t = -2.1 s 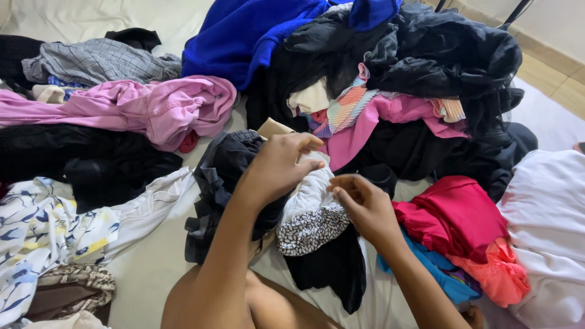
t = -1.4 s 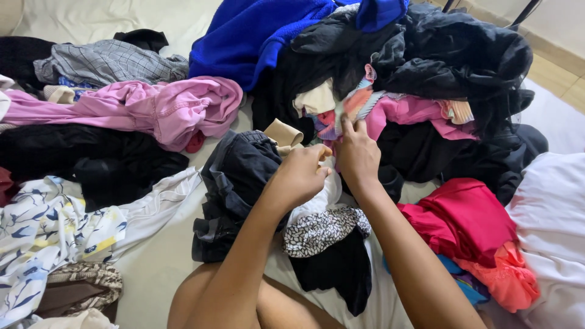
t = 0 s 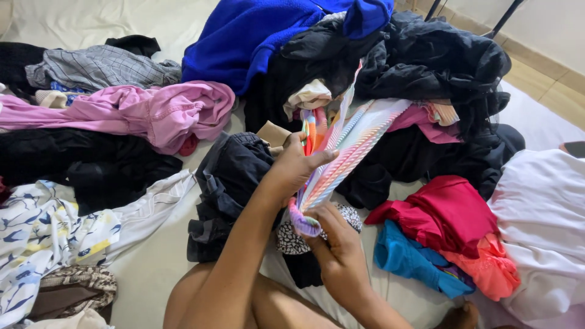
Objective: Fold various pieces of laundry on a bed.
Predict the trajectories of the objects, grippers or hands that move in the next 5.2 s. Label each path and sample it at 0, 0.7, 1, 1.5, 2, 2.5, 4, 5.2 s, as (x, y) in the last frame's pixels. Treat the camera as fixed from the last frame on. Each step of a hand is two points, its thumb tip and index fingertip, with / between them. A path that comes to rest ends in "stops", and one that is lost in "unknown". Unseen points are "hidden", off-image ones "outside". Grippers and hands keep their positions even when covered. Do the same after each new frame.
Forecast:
multicolored pleated garment: (346, 148) (343, 147) (346, 162) (360, 176) (362, 172) (354, 172) (325, 205) (320, 199)
left hand: (336, 153)/(306, 131) (317, 148)/(321, 134) (336, 168)/(351, 161) (363, 221)/(370, 223) (332, 134)/(354, 156) (332, 162)/(333, 137) (319, 164)/(326, 161) (298, 146)/(285, 123)
right hand: (304, 235)/(303, 220) (329, 222)/(323, 199) (382, 181)/(364, 170) (384, 190)/(388, 163) (362, 224)/(353, 210) (340, 244)/(338, 209) (334, 275)/(314, 255) (420, 167)/(406, 165)

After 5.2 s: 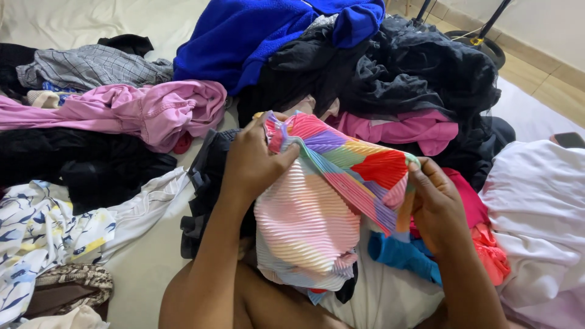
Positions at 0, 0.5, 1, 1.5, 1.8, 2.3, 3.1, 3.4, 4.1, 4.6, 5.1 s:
multicolored pleated garment: (318, 196) (316, 192) (309, 187) (319, 214) (293, 182) (313, 210) (309, 200) (315, 195) (320, 196) (322, 206) (324, 209)
left hand: (296, 145)/(283, 121) (267, 124)/(256, 116) (240, 108)/(240, 110) (342, 180)/(343, 161) (369, 188)/(374, 162) (322, 143)/(337, 146) (229, 117)/(255, 106) (215, 115)/(236, 105) (198, 105)/(252, 102) (300, 135)/(320, 127) (327, 150)/(321, 120)
right hand: (417, 165)/(403, 163) (433, 164)/(433, 150) (410, 183)/(408, 159) (399, 184)/(401, 152) (389, 183)/(390, 165) (368, 204)/(374, 184) (404, 205)/(400, 180) (424, 185)/(420, 171) (462, 164)/(444, 164) (421, 164)/(397, 155) (395, 158)/(384, 143)

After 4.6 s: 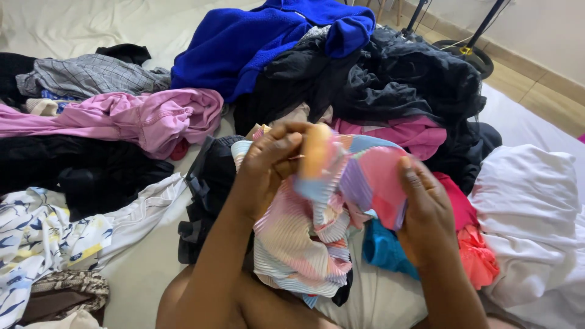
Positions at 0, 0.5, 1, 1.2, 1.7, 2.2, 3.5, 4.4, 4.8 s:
multicolored pleated garment: (315, 206) (317, 208) (353, 157) (358, 149) (357, 154) (309, 194) (348, 168) (305, 199) (310, 197)
left hand: (293, 138)/(311, 130) (318, 151)/(313, 123) (344, 221)/(319, 143) (366, 230)/(318, 142) (363, 192)/(330, 147) (282, 147)/(270, 130) (322, 233)/(300, 130) (284, 196)/(293, 174) (268, 218)/(277, 197)
right hand: (408, 164)/(386, 156) (382, 158)/(372, 144) (440, 79)/(429, 54) (462, 46)/(447, 11) (444, 93)/(424, 65) (393, 174)/(390, 160) (397, 140)/(384, 119) (349, 175)/(319, 176) (378, 170)/(338, 171)

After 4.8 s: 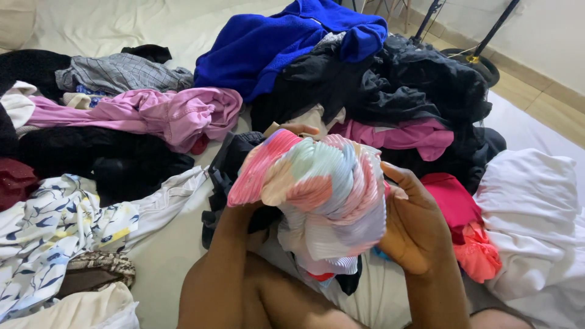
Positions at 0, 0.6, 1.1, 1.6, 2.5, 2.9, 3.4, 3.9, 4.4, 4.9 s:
multicolored pleated garment: (320, 192) (296, 152) (293, 145) (309, 155) (334, 168) (337, 172) (336, 181) (334, 186) (337, 184) (346, 184)
left hand: (276, 213)/(285, 194) (273, 210)/(281, 192) (273, 200)/(281, 181) (278, 197)/(284, 179) (305, 158)/(314, 139) (302, 143)/(293, 126) (310, 141)/(321, 139) (318, 143)/(333, 154) (315, 146)/(306, 160) (330, 144)/(336, 145)
right hand: (390, 165)/(352, 164) (354, 200)/(320, 212) (357, 164)/(297, 183) (382, 160)/(337, 156) (373, 170)/(356, 165) (378, 175)/(364, 172) (366, 183)/(356, 174) (365, 184)/(351, 179) (371, 177)/(358, 172) (378, 175)/(370, 169)

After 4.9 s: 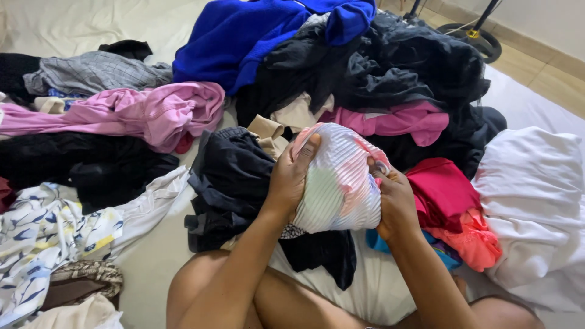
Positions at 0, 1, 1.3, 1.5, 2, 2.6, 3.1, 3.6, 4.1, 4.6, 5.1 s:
multicolored pleated garment: (336, 179) (412, 177) (446, 175) (447, 184) (460, 192) (449, 196) (440, 198) (437, 198) (439, 188) (439, 180) (455, 181)
white garment with black patterned trim: (291, 231) (291, 231) (291, 231) (291, 231) (291, 231) (291, 231) (291, 231) (291, 231) (291, 231) (337, 166) (337, 190)
left hand: (314, 138)/(324, 138) (380, 128)/(404, 141) (416, 123)/(433, 132) (423, 136)/(432, 144) (466, 148)/(458, 131) (464, 231)/(450, 145) (439, 240)/(438, 148) (443, 239)/(435, 148) (438, 231)/(423, 153) (360, 220)/(352, 179) (324, 183)/(327, 175)
right hand: (371, 168)/(362, 162) (442, 167)/(435, 159) (479, 165)/(471, 160) (479, 170)/(468, 168) (472, 170)/(463, 174) (454, 169)/(453, 147) (443, 172)/(445, 150) (443, 173)/(443, 150) (447, 167)/(448, 146) (461, 153)/(465, 129) (352, 195)/(343, 169)

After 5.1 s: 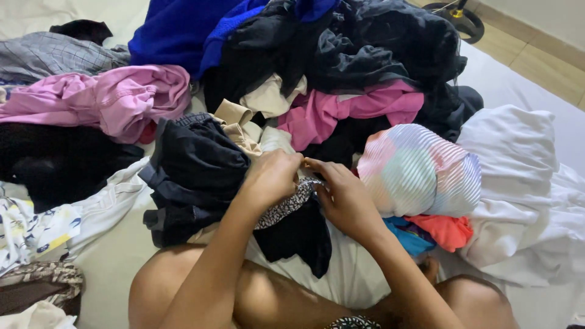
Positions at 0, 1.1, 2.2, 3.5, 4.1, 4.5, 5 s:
white garment with black patterned trim: (283, 187) (284, 184) (310, 156) (299, 180) (303, 181) (303, 176) (299, 165)
left hand: (292, 175)/(295, 166) (280, 153)/(282, 141) (283, 114)/(292, 122) (287, 120)/(299, 128) (297, 181)/(301, 138) (301, 175)/(301, 137) (298, 156)/(295, 128)
right hand: (317, 188)/(307, 160) (309, 162)/(303, 160) (352, 144)/(341, 115) (310, 166)/(313, 130) (322, 150)/(321, 141) (334, 139)/(328, 134) (315, 159)/(337, 120)

